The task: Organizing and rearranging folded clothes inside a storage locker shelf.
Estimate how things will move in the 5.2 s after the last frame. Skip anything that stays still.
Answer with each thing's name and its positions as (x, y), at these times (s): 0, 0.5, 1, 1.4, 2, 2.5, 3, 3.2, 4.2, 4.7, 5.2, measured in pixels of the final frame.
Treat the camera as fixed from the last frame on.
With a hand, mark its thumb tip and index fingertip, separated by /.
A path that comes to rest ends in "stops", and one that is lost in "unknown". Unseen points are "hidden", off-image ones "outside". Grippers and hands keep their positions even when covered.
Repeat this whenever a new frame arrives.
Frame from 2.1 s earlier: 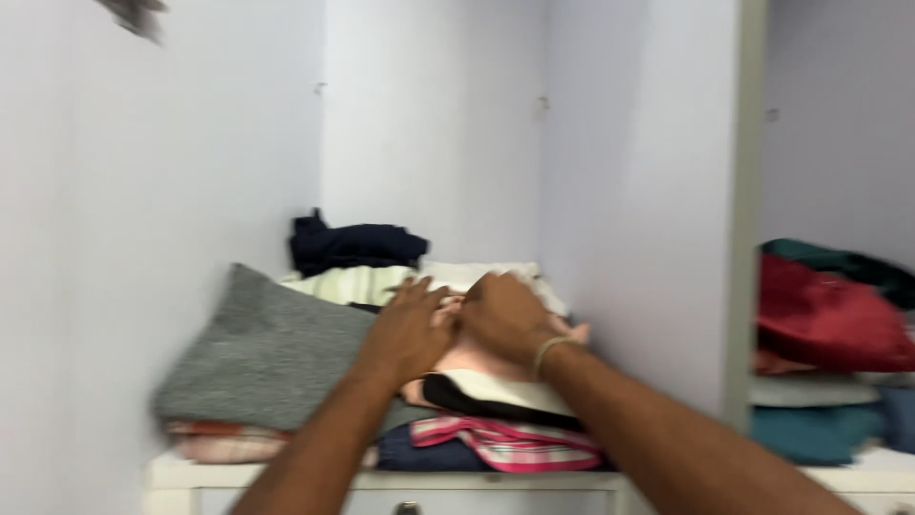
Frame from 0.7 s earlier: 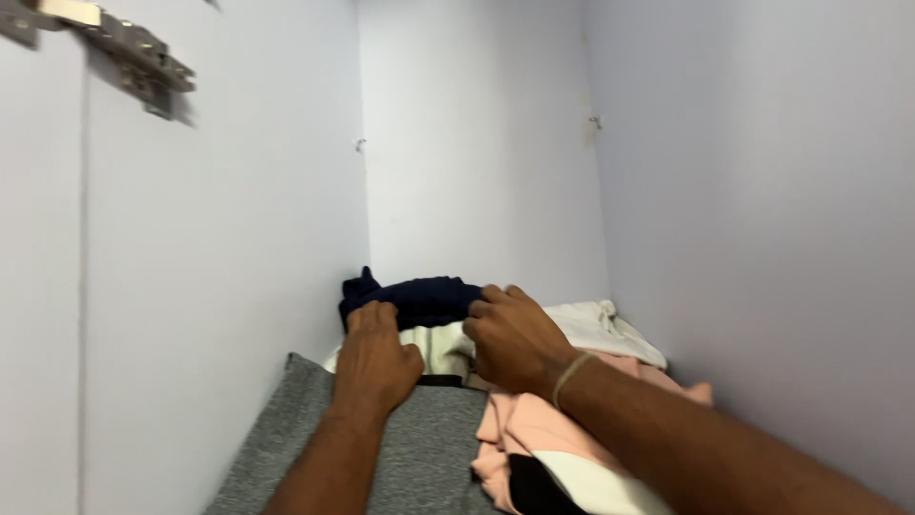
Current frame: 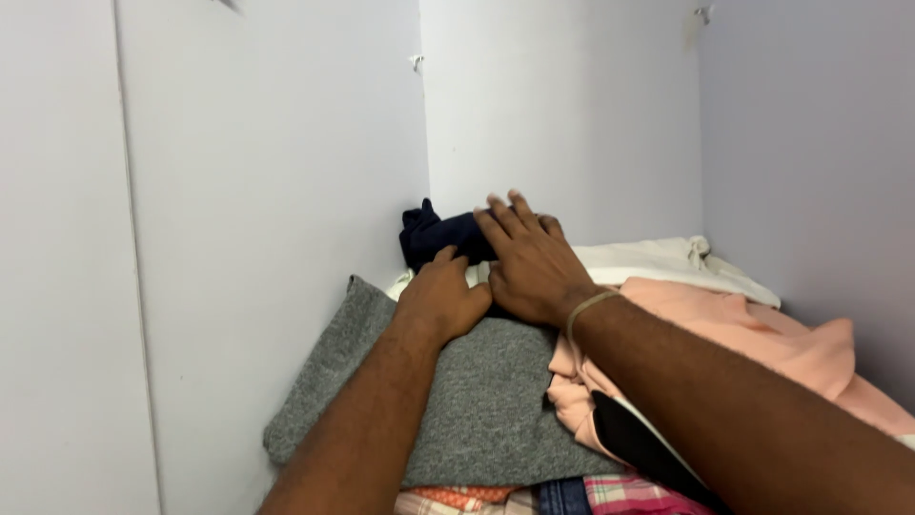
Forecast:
navy blue folded garment: (457, 236) (457, 236) (457, 236) (457, 236) (457, 236) (457, 236) (457, 236) (457, 236) (457, 236) (457, 236) (488, 231)
cream and green striped garment: (478, 273) (496, 282) (464, 275) (494, 278) (479, 274) (494, 273) (510, 281) (511, 280) (502, 282) (486, 285) (496, 286)
white folded garment: (650, 265) (650, 265) (650, 265) (650, 265) (650, 265) (650, 265) (650, 265) (650, 265) (689, 263) (674, 263) (674, 263)
left hand: (483, 283)/(463, 261) (476, 278)/(442, 248) (462, 280)/(447, 289) (474, 279)/(462, 262) (473, 273)/(460, 253) (477, 280)/(472, 278) (474, 280)/(476, 276) (470, 283)/(475, 280) (462, 283)/(465, 284) (457, 284)/(457, 284) (484, 247)/(456, 202)
right hand: (496, 269)/(483, 226) (520, 248)/(542, 221) (471, 275)/(469, 243) (513, 247)/(526, 209) (497, 278)/(486, 261) (504, 277)/(490, 263) (539, 242)/(526, 235) (558, 246)/(546, 240) (582, 260)/(601, 257) (523, 266)/(530, 194) (530, 276)/(518, 240)

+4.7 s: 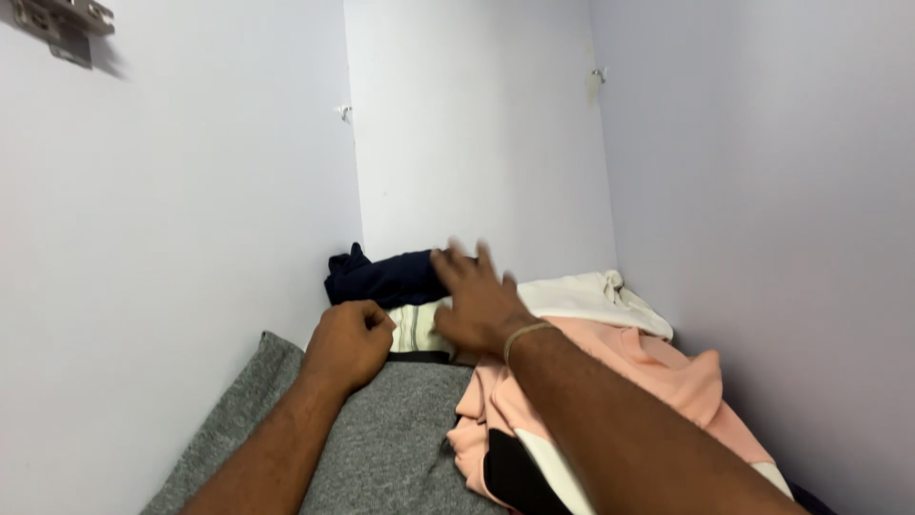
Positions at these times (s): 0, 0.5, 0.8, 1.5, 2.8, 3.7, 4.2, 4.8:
cream and green striped garment: (412, 326) (370, 329) stops
white folded garment: (575, 299) (575, 299) (575, 299) (575, 299) (575, 299) (586, 294) (507, 300) (536, 299)
left hand: (385, 327)/(387, 326) (413, 290)/(387, 249) (421, 310)/(405, 284) (403, 306)/(376, 280) (425, 347)/(387, 343) (457, 303)/(415, 267) (460, 314)/(435, 264) (483, 310)/(466, 273)
right hand: (444, 307)/(449, 241) (452, 316)/(443, 282) (461, 280)/(440, 236) (457, 311)/(448, 266) (432, 337)/(419, 329) (494, 283)/(481, 255) (519, 287)/(539, 257) (564, 287)/(584, 286)

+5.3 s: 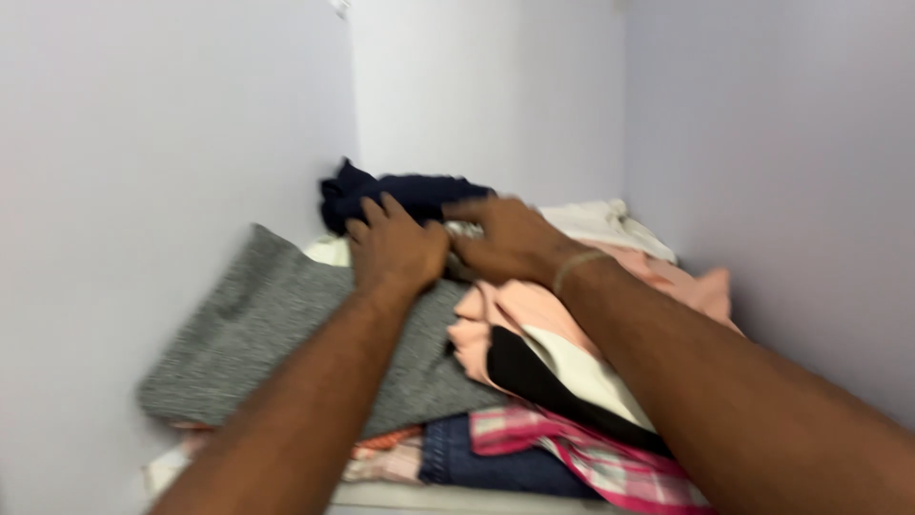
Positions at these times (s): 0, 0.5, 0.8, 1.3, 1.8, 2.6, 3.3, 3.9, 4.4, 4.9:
cream and green striped garment: (335, 252) (335, 252) (336, 250) (314, 251) (276, 254) (397, 240) (344, 254) (368, 260) (307, 263) (304, 262)
white folded garment: (583, 223) (596, 226) (577, 224) (563, 227) (552, 229) (552, 229) (552, 229) (552, 229) (568, 232) (585, 233)
left hand: (436, 226)/(382, 195) (469, 272)/(480, 240) (441, 233)/(449, 228) (419, 242)/(407, 231) (373, 239)/(356, 255) (362, 244)/(322, 248) (305, 274)/(319, 266) (325, 280)/(330, 265) (422, 291)/(421, 255) (415, 289)/(422, 257)
right hand: (453, 236)/(446, 213) (504, 221)/(513, 199) (463, 250)/(454, 227) (445, 218)/(431, 199) (408, 266)/(391, 258) (381, 281)/(379, 257) (327, 302)/(334, 265) (418, 258)/(400, 250) (447, 240)/(444, 226) (483, 243)/(488, 244)

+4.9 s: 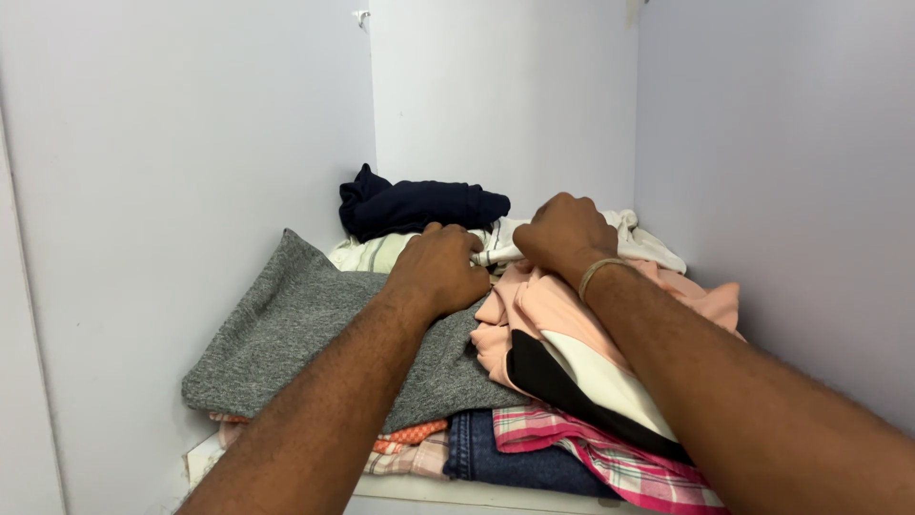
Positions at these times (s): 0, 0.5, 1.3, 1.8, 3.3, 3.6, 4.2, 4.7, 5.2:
cream and green striped garment: (377, 253) (439, 241) stops
white folded garment: (618, 235) (615, 239) (590, 235) stops
peach top with black and white stripes: (569, 326) (569, 326) (569, 326) (569, 326) (632, 306) (630, 306) (624, 304) (632, 325) (649, 313)
left hand: (474, 277)/(477, 252) (467, 266)/(465, 230) (451, 243)/(412, 198) (458, 252)/(438, 202) (540, 276)/(534, 251) (547, 251)/(540, 256) (554, 283)/(534, 263) (494, 248)/(491, 237) (473, 255)/(450, 208)
right hand: (533, 240)/(534, 242) (527, 228)/(531, 215) (467, 251)/(462, 187) (462, 260)/(456, 203) (614, 247)/(622, 255) (625, 262)/(626, 264) (621, 242)/(622, 237) (528, 285)/(529, 286) (482, 276)/(464, 252)

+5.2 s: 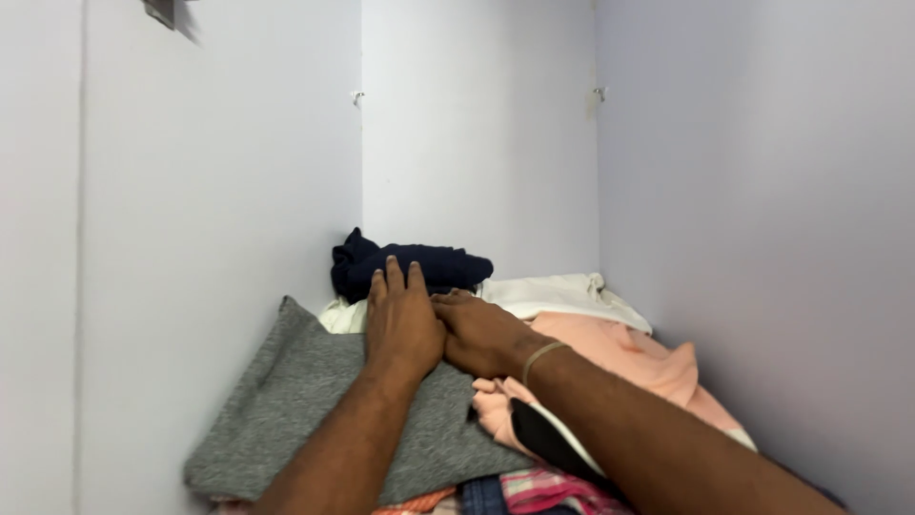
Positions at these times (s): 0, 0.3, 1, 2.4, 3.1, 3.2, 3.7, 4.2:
cream and green striped garment: (349, 316) (349, 316) (420, 310) (394, 319) (351, 313) (433, 298) (374, 313) (374, 313)
white folded garment: (555, 296) (555, 296) (555, 296) (551, 301) (568, 291) (568, 291) (568, 291) (591, 293)
left hand: (434, 314)/(409, 264) (432, 313)/(393, 264) (433, 313)/(380, 292) (481, 344)/(499, 328) (438, 303)/(432, 289) (432, 307)/(418, 296) (414, 303)/(397, 326) (449, 301)/(434, 282)
right hand: (444, 337)/(424, 311) (444, 340)/(426, 307) (461, 332)/(451, 291) (603, 282)/(607, 283) (459, 331)/(450, 311) (452, 326)/(444, 295) (429, 369)/(416, 341) (495, 287)/(479, 277)

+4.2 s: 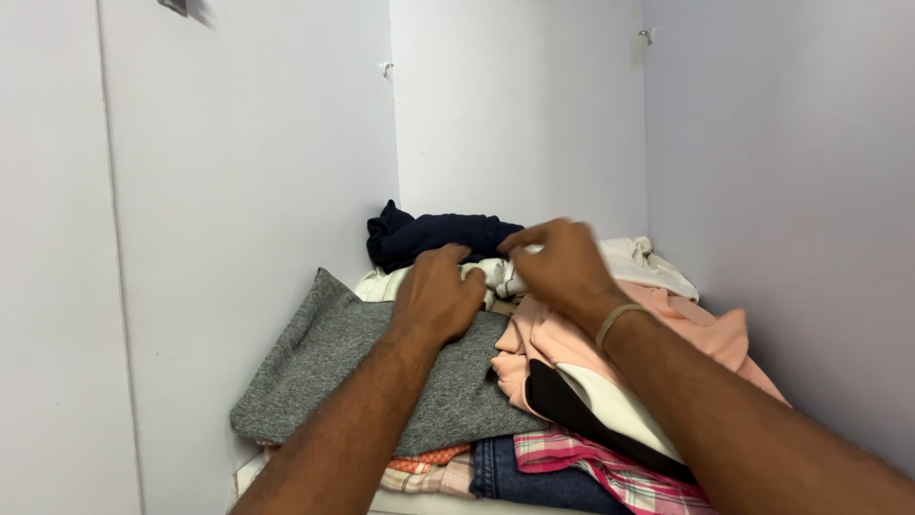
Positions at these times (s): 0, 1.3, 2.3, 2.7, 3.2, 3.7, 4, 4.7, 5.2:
cream and green striped garment: (389, 285) (389, 285) (377, 289) (458, 281) (391, 283) stops
white folded garment: (623, 263) (552, 271) (603, 270) (603, 270) (603, 270) (603, 270) (554, 266) (541, 270) (572, 258)
left hand: (475, 274)/(462, 255) (500, 300)/(498, 264) (467, 277)/(460, 268) (438, 281)/(418, 289) (438, 287)/(420, 308) (487, 283)/(467, 255) (546, 267)/(529, 219) (495, 273)/(487, 266) (429, 304)/(419, 302)
right hand: (520, 259)/(506, 249) (582, 247)/(580, 245) (496, 310)/(480, 289) (468, 322)/(456, 285) (455, 341)/(446, 325) (519, 292)/(510, 267) (564, 272)/(566, 269) (567, 266)/(576, 255) (420, 285)/(434, 287)

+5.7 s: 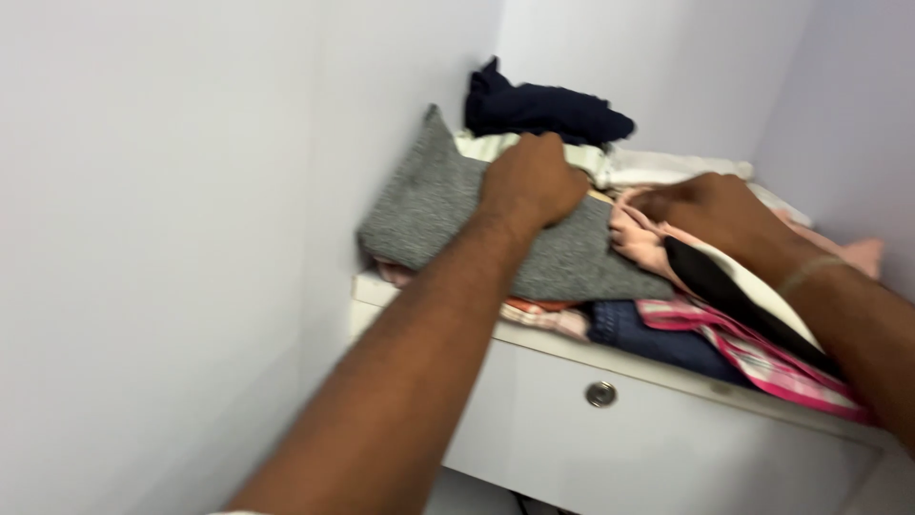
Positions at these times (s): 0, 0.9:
left hand: (577, 172)/(555, 161) (716, 242)/(681, 199)
right hand: (655, 199)/(652, 198) (762, 181)/(771, 197)

